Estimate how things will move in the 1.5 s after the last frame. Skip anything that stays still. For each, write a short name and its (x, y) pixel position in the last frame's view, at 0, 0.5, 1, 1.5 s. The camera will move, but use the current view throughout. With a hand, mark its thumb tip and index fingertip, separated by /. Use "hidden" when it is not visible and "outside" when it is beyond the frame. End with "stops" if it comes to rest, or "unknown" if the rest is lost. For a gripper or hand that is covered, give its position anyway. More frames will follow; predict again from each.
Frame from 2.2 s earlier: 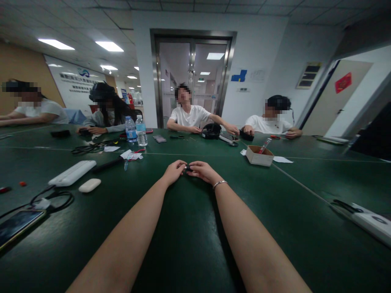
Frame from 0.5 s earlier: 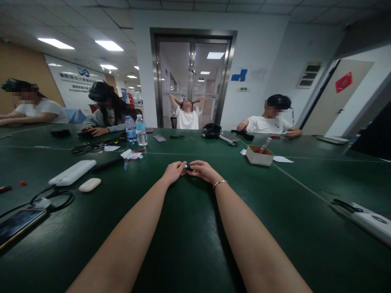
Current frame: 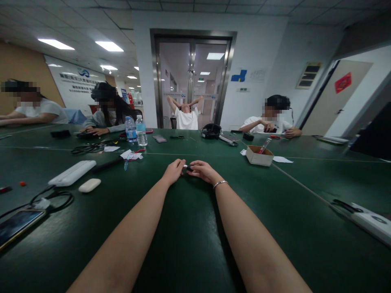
right hand: (190, 168)/(191, 164) (190, 168)/(191, 164) (188, 171)/(188, 166) (181, 177)/(182, 164)

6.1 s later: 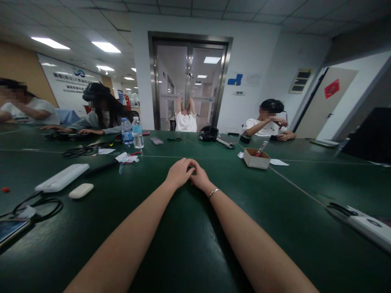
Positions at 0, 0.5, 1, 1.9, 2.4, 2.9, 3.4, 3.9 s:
left hand: (193, 169)/(193, 167) (185, 174)/(185, 171) (185, 172)/(184, 170) (182, 167)/(183, 169) stops
right hand: (187, 175)/(188, 160) (187, 177)/(187, 168) (190, 172)/(188, 168) stops

